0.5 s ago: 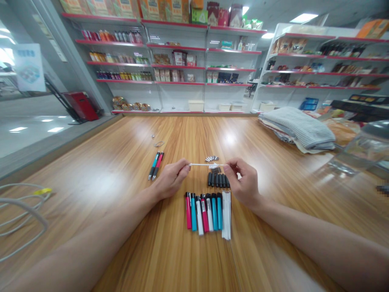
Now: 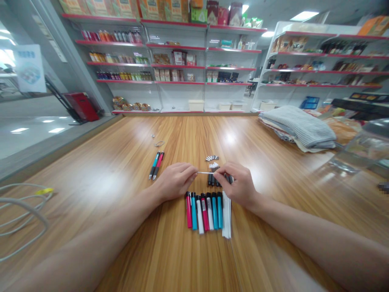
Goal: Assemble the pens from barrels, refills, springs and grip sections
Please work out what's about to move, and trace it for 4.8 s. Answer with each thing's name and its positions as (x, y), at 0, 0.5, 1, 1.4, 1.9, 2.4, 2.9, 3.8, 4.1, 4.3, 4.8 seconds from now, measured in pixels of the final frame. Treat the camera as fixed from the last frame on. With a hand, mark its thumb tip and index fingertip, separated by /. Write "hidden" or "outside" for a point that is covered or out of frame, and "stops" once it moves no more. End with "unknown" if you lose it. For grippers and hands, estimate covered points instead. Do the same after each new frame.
white pen refill: (205, 173) (205, 176) (197, 172) (199, 172) (199, 172) hidden hidden hidden hidden hidden hidden
black grip section: hidden hidden (238, 180) (225, 175) (214, 170) (208, 173) (207, 175) (209, 177) (208, 178) (206, 180) (206, 182)
left hand: (195, 177)/(196, 175) (200, 181)/(201, 181) (192, 175)/(191, 177) (194, 176)/(195, 176) (193, 177)/(196, 176) (198, 178)/(200, 174) (199, 180)/(199, 177) (200, 182)/(202, 178) (201, 183)/(204, 174) (201, 184)/(202, 178) (201, 187)/(201, 181)
right hand: (218, 175)/(218, 178) (212, 177)/(217, 186) (236, 177)/(246, 180) (220, 170)/(219, 168) (219, 173)/(217, 167) (214, 177)/(213, 172) (210, 181)/(211, 175) (211, 182)/(210, 176) (209, 183)/(210, 179) (211, 182)/(214, 184) (211, 180)/(215, 184)

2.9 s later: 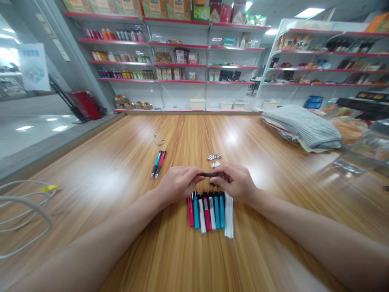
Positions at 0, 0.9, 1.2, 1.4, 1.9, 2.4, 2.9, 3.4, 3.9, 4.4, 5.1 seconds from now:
pink pen barrel: (198, 174) (200, 176) (200, 174) (200, 173) (200, 169) (201, 166) (201, 163) (200, 161) (202, 169) (185, 158) (187, 160)
black grip section: (210, 174) (211, 177) (210, 178) (208, 180) (208, 182) (220, 165) (220, 164) (221, 163) (219, 167) (176, 143) (181, 145)
left hand: (201, 180)/(202, 176) (202, 182)/(204, 177) (203, 182)/(207, 174) (203, 184)/(204, 177) (203, 186)/(203, 181) (193, 166)/(192, 175) (191, 164)/(192, 164) (185, 158)/(193, 159) (202, 174)/(203, 172) (191, 158)/(189, 161) (192, 159)/(194, 162)
right hand: (213, 181)/(213, 174) (213, 182)/(212, 175) (211, 183)/(212, 178) (213, 182)/(217, 184) (213, 180)/(217, 183) (221, 169)/(219, 166) (222, 166)/(221, 166) (221, 166)/(219, 164) (218, 171)/(218, 167) (229, 159)/(228, 159) (223, 162)/(222, 163)

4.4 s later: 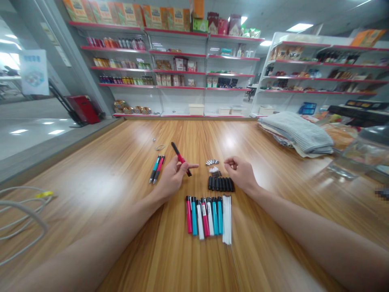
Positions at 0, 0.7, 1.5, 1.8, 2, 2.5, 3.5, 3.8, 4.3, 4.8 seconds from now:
pink pen barrel: (184, 163) (186, 166) (186, 170) (187, 173) (186, 170) (186, 167) (190, 170) stops
black grip section: (175, 148) (180, 150) (184, 153) (185, 156) (185, 153) (187, 154) (199, 164) stops
left hand: (190, 164)/(188, 166) (190, 164)/(193, 167) (190, 167)/(183, 152) (191, 169)/(184, 153) (190, 168)/(183, 151) (190, 168)/(192, 161) (193, 173)/(197, 174) stops
right hand: (227, 164)/(225, 164) (221, 167)/(220, 168) (222, 168)/(220, 167) (222, 168)/(220, 168) (222, 168)/(219, 167) (222, 168)/(219, 168) (222, 168)/(217, 168) (224, 165)/(218, 162) stops

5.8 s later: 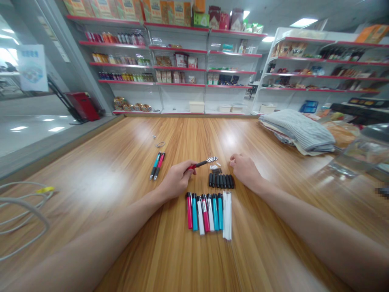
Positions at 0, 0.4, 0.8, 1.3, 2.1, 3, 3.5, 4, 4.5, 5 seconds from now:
pink pen barrel: (191, 167) (193, 169) (198, 171) stops
black grip section: (201, 164) (203, 165) (207, 170) (208, 171) (209, 173) (215, 170) stops
left hand: (193, 171)/(197, 172) (194, 172)/(200, 172) (195, 175)/(205, 170) (192, 177)/(206, 168) (196, 179)/(205, 171) (195, 172)/(196, 174) (191, 163)/(193, 172) (189, 161)/(195, 171) (188, 161)/(195, 169) (195, 171)/(200, 167)
right hand: (233, 162)/(232, 161) (233, 160)/(230, 159) (218, 173)/(209, 168) (218, 174)/(210, 170) (217, 175)/(210, 170) (222, 167)/(217, 162) (223, 169)/(219, 164) stops

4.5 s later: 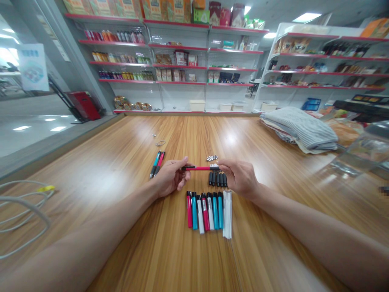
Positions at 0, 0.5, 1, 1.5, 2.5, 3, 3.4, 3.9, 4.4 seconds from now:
pink pen barrel: (197, 169) (199, 170) (199, 167) (199, 171) (183, 154) (180, 151) (171, 148) (143, 151) (155, 157)
black grip section: (215, 169) (215, 170) (218, 167) (215, 170) (200, 157) (195, 162) (173, 164) (141, 167) (150, 170)
silver pen tip: hidden hidden hidden hidden (209, 159) (201, 167) (175, 172) (140, 174) (148, 177)
left hand: (188, 160)/(195, 168) (195, 169)/(200, 166) (189, 160)/(195, 173) (194, 169)/(200, 168) (178, 151)/(177, 149) (176, 147)/(170, 139) (173, 140)/(168, 131) (147, 148)/(146, 145) (157, 156)/(156, 153)

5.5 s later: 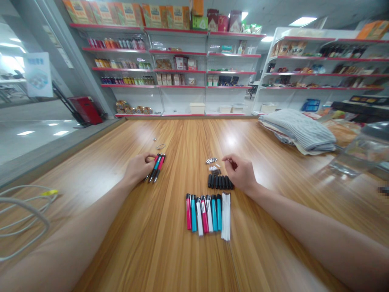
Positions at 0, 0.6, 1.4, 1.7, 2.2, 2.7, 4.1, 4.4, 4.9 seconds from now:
pink pen barrel: (188, 213) (188, 213) (188, 212) (187, 211) (188, 190) (192, 182) (188, 159) (205, 164) (206, 166)
left hand: (156, 161)/(156, 158) (163, 163)/(169, 154) (179, 194)/(192, 201) (179, 192)/(192, 199) (178, 182)/(192, 181) (186, 178)/(193, 178) (197, 164)/(197, 162) (210, 167)/(209, 165) (210, 170)/(207, 168)

